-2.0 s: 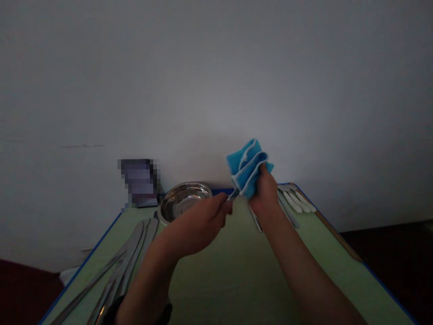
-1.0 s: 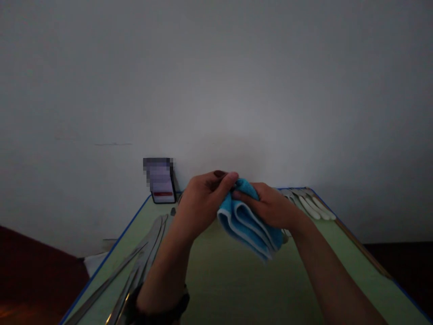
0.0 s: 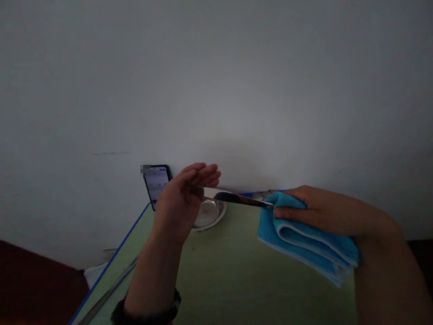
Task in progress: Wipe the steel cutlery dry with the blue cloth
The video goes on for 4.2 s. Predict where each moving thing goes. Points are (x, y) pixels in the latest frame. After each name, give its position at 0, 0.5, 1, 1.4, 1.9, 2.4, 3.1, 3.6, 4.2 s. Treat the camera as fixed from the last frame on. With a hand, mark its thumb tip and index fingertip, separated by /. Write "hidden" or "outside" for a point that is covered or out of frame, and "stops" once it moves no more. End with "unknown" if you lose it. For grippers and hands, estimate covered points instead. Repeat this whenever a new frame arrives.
blue cloth: (306, 237) (285, 250) (295, 237) (291, 239) (290, 243) (275, 238) (278, 237) (272, 236) (272, 235)
steel table knife: (249, 200) (249, 213) (244, 204) (243, 194) (248, 206) (243, 200) (244, 200) (242, 197) (241, 196)
left hand: (196, 174)/(203, 167) (247, 213)/(244, 227) (215, 197)/(211, 201) (223, 177)/(217, 183) (244, 206)/(245, 215) (237, 197)/(238, 200) (234, 196)/(234, 197) (237, 195)/(237, 197) (233, 194)/(234, 196)
right hand: (275, 214)/(277, 219) (256, 226)/(260, 229) (267, 214)/(276, 222) (262, 215)/(270, 224) (261, 220)/(265, 224) (251, 216)/(258, 223) (252, 215)/(261, 222) (248, 214)/(257, 222) (247, 213)/(255, 221)

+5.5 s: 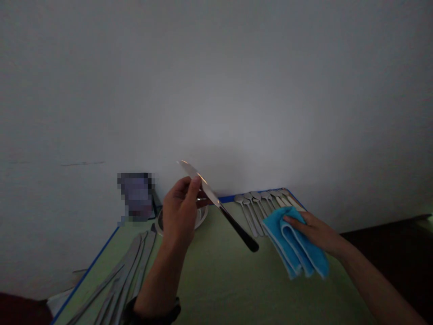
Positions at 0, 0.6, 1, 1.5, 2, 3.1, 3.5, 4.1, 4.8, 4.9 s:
blue cloth: (295, 242) (297, 236) (303, 234) (298, 237) (299, 240) (289, 240) (297, 232) (292, 238) (273, 238) (262, 227)
steel table knife: (219, 205) (242, 225) (241, 230) (242, 230) (248, 229) (241, 230) (240, 231) (248, 227) (244, 239) (244, 239)
left hand: (205, 180)/(206, 187) (237, 199)/(233, 195) (235, 206)/(230, 202) (234, 207)/(230, 203) (249, 229)/(241, 213) (242, 230)/(236, 222) (243, 235)/(237, 220) (253, 236)/(243, 216) (240, 237)/(237, 221) (223, 240)/(222, 240)
right hand: (283, 216)/(284, 228) (293, 213)/(289, 221) (298, 210)/(291, 213) (295, 214)/(291, 225) (291, 214)/(292, 227) (287, 216)/(284, 227) (296, 211)/(291, 212) (290, 214)/(287, 224) (272, 213)/(269, 221) (260, 204)/(258, 212)

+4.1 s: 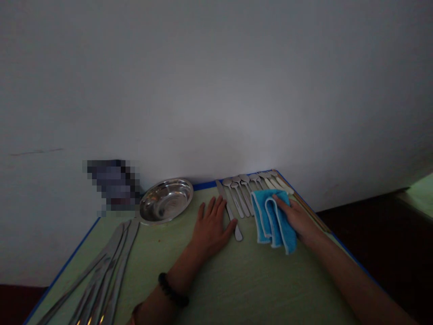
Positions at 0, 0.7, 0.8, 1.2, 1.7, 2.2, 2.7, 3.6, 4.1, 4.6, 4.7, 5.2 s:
blue cloth: (273, 219) (254, 221) (243, 210) (209, 190) (206, 195) (203, 197) (209, 175) (235, 162) (234, 161) (224, 199) (226, 208) (240, 162)
steel table knife: (229, 211) (223, 223) stops
steel table knife: hidden hidden hidden hidden hidden (76, 271) (151, 205) (180, 202) (169, 188) (177, 204) (178, 207) (168, 189)
left hand: (235, 220)/(227, 201) (222, 221)/(219, 206) (200, 227)/(201, 226) (110, 254)/(106, 242) unknown
right hand: (272, 196)/(270, 206) (253, 196)/(251, 204) (241, 188)/(239, 196) (204, 169)/(206, 178) (199, 174)/(204, 182) (196, 176)/(201, 184) (214, 152)/(210, 167) (230, 142)/(233, 157) (233, 139)/(239, 159) (210, 189)/(217, 200) (207, 199)/(218, 206) (235, 139)/(240, 151)

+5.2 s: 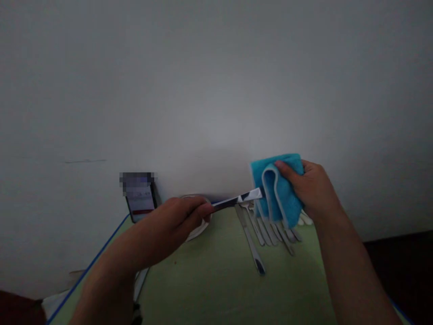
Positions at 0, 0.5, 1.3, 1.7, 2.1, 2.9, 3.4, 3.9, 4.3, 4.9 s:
blue cloth: (277, 188) (277, 177) (281, 182) (295, 180) (260, 191) (289, 181) (292, 182) (256, 189) (282, 183) (269, 186)
steel table knife: (208, 209) (208, 196) (257, 216) (250, 205) (246, 206) (253, 224) (248, 209) (243, 215) (251, 213) (246, 212)
left hand: (214, 212)/(211, 225) (207, 199)/(201, 212) (253, 226)/(256, 226) (248, 206)/(246, 219) (247, 198)/(243, 210) (251, 258)/(237, 296) (250, 220)/(230, 242) (251, 226)/(232, 245) (244, 238)/(228, 254) (253, 230)/(237, 238)
right hand: (276, 166)/(276, 176) (284, 155)/(275, 162) (278, 167)/(279, 170) (298, 163)/(296, 166) (256, 174)/(260, 189) (291, 159)/(292, 173) (309, 159)/(299, 179) (260, 166)/(258, 179) (287, 162)/(288, 172) (273, 165)/(273, 175)

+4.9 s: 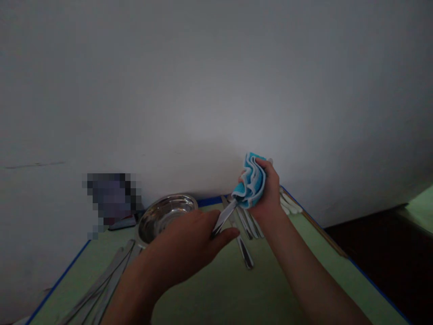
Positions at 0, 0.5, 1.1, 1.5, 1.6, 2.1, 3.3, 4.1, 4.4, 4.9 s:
blue cloth: (252, 181) (264, 177) (268, 176) (269, 178) (263, 180) hidden (212, 185) (215, 183) stops
steel table knife: (229, 210) (232, 208) (231, 218) (232, 210) (230, 208) (226, 216) (208, 201) (211, 197) stops
left hand: (236, 228)/(220, 238) (234, 230)/(224, 237) (226, 247)/(213, 257) (227, 235)/(215, 242) (229, 230)/(218, 237) (235, 222)/(222, 232) (210, 209)/(208, 217) (212, 200)/(196, 183) (209, 194)/(203, 204) (211, 197)/(205, 204)
right hand: (255, 158)/(256, 169) (275, 153)/(270, 166) (278, 152)/(271, 162) (277, 155)/(275, 172) (272, 156)/(271, 175) unknown

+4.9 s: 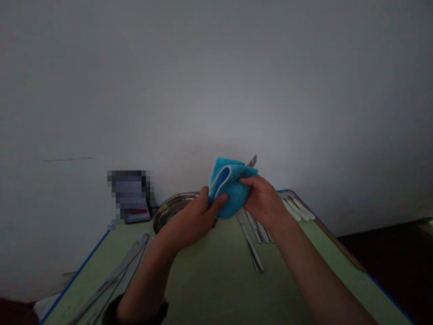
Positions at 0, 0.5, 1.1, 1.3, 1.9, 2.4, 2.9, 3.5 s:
blue cloth: (229, 186) (237, 180) (244, 178) (259, 176) (283, 171) (275, 169) (263, 173) (252, 175)
steel table knife: (225, 197) (221, 197) (227, 201) (233, 201) (254, 205) (242, 200) (238, 207) (231, 208)
left hand: (225, 197)/(218, 203) (221, 194)/(214, 208) (227, 207)/(220, 227) (232, 212)/(224, 229) (233, 250)/(237, 239) (231, 227)/(222, 234) (240, 218)/(217, 251) (225, 225)/(214, 243)
right hand: (238, 177)/(236, 171) (242, 168)/(238, 163) (253, 168)/(250, 169) (262, 167)/(259, 172) (280, 158)/(286, 171) (278, 163)/(275, 166) (273, 161)/(261, 169) (263, 165)/(254, 168)

